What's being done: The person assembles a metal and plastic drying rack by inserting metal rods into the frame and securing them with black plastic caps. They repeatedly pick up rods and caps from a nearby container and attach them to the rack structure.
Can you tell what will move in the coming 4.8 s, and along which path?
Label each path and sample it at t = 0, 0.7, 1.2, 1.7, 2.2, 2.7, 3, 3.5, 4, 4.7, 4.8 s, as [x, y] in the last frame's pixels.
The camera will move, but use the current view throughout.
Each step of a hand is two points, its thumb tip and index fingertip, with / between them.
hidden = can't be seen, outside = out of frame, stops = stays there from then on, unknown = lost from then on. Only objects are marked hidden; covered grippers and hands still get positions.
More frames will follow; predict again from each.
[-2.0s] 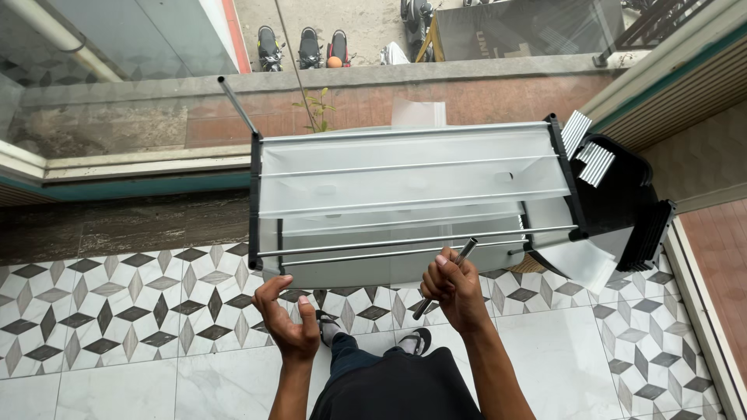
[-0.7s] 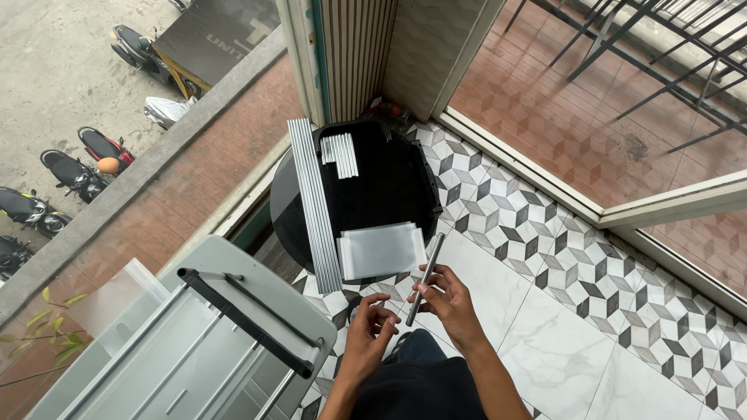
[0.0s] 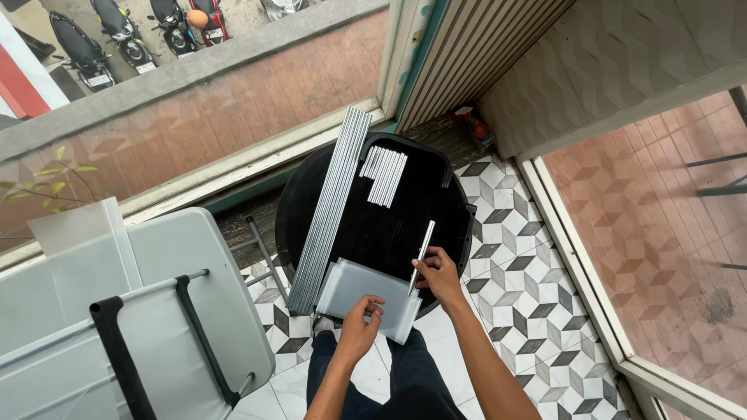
short silver metal rod: [421, 257] [397, 173] [392, 162] [398, 167] [398, 167] [398, 167] [398, 167] hidden hidden hidden hidden
left hand: [377, 314]/[383, 303] [388, 255]/[379, 228] [388, 255]/[381, 226] [388, 253]/[380, 224] [389, 262]/[386, 243] [356, 405]/[362, 392] outside outside outside outside outside
right hand: [414, 260]/[420, 252] [394, 188]/[403, 181] [392, 180]/[403, 173] [396, 181]/[397, 168] [407, 240]/[406, 225] [388, 344]/[377, 330] outside outside outside outside outside

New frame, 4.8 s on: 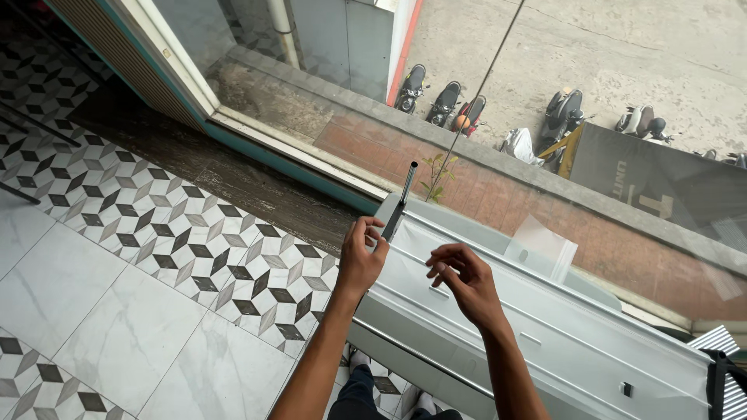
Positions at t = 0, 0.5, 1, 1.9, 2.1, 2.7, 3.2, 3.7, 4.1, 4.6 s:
short silver metal rod: [409, 183] [421, 179] [424, 183] [421, 179] [422, 181] [423, 186] [425, 185] [426, 182] [429, 184] [430, 187]
metal and plastic rack: [531, 338] [546, 335] [550, 339] [547, 342] [549, 342] [551, 349] [555, 351] [557, 350] [558, 352] [560, 361]
left hand: [383, 241]/[380, 226] [418, 211]/[419, 198] [419, 204]/[422, 197] [414, 205]/[418, 196] [418, 213]/[417, 200] [420, 215]/[419, 201] [417, 208]/[420, 196] [419, 204]/[419, 199] [420, 210]/[420, 197] [422, 210]/[420, 199]
right hand: [438, 265]/[435, 255] [403, 160]/[413, 187] [410, 158]/[420, 188] [405, 157]/[416, 187] [418, 154]/[413, 190] [418, 157]/[411, 195] [414, 155]/[419, 192] [405, 159]/[419, 192] [416, 155]/[421, 189] [420, 155]/[419, 191]

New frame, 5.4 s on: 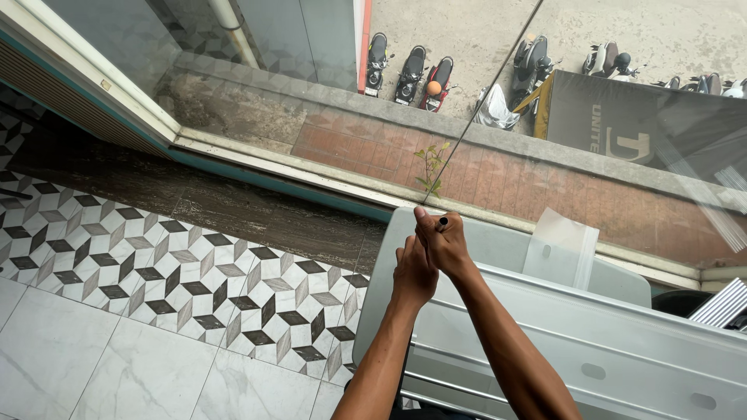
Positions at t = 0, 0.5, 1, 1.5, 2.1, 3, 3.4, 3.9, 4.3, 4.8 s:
short silver metal rod: [438, 229] [502, 189] [614, 377] outside outside outside outside outside outside [746, 347]
metal and plastic rack: [581, 359] [578, 345] [546, 348] [722, 390] stops
left hand: [432, 249]/[430, 237] [432, 238]/[432, 236] [428, 242]/[423, 226] [574, 414]/[582, 398] outside outside outside outside/[735, 396] [729, 416]/[716, 382] [732, 419]/[714, 385]
right hand: [419, 208]/[436, 245] [500, 147]/[499, 199] [631, 379]/[630, 355] outside outside outside outside outside [745, 354]/[746, 353] [743, 352]/[745, 351]

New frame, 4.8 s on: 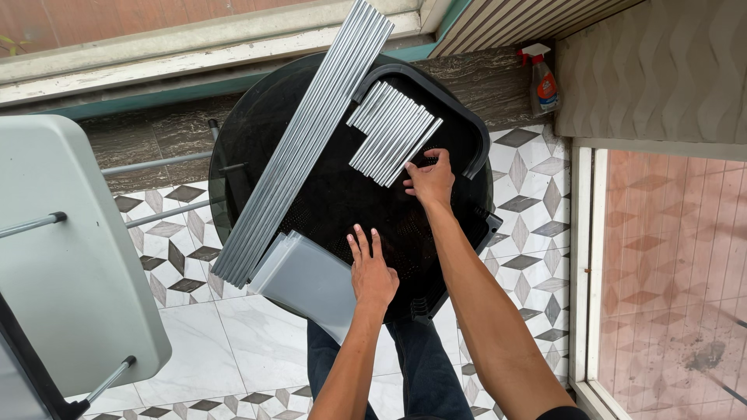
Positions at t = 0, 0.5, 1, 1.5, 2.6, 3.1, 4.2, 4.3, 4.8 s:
metal and plastic rack: [26, 379] [26, 379] [26, 379] [26, 379] [26, 379] outside outside outside hidden
left hand: [386, 271]/[371, 230] [388, 273]/[373, 230] [384, 269]/[373, 230] outside outside outside outside outside outside
right hand: [409, 163]/[426, 154] [406, 158]/[419, 155] [411, 179]/[420, 170] [395, 369]/[391, 351] outside outside outside outside outside

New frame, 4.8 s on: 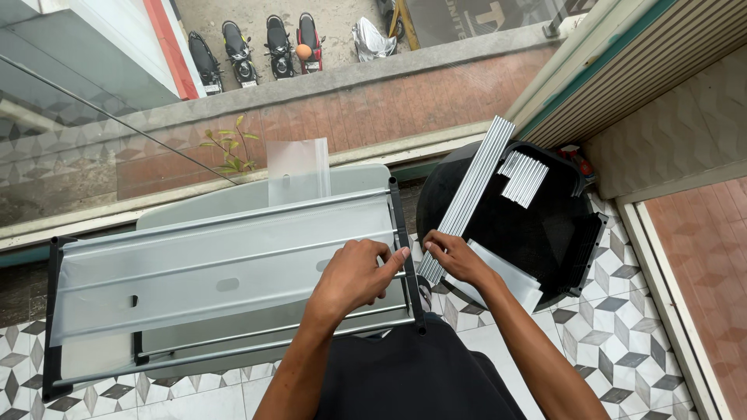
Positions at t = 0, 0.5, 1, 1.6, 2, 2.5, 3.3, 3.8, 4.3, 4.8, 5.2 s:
metal and plastic rack: [231, 289] [262, 283] [259, 274] [258, 270] [257, 268] [255, 265] [259, 268] [267, 266] [279, 264] [283, 256] [276, 259]
left hand: [406, 249]/[386, 278] [419, 181]/[401, 191] [416, 172]/[406, 200] [416, 171]/[408, 192] [417, 171]/[407, 189] [416, 169]/[407, 197] [413, 179]/[399, 198] [410, 176]/[398, 196] [413, 181]/[399, 199] [417, 168]/[403, 191] [415, 173]/[400, 196]
right hand: [425, 243]/[425, 249] [400, 174]/[402, 191] [401, 173]/[407, 194] [402, 171]/[407, 195] [404, 170]/[408, 194] [403, 171]/[407, 194] [413, 194]/[402, 187] [402, 219]/[404, 189] [410, 196]/[403, 177] [409, 180]/[399, 177] [405, 184]/[396, 185]

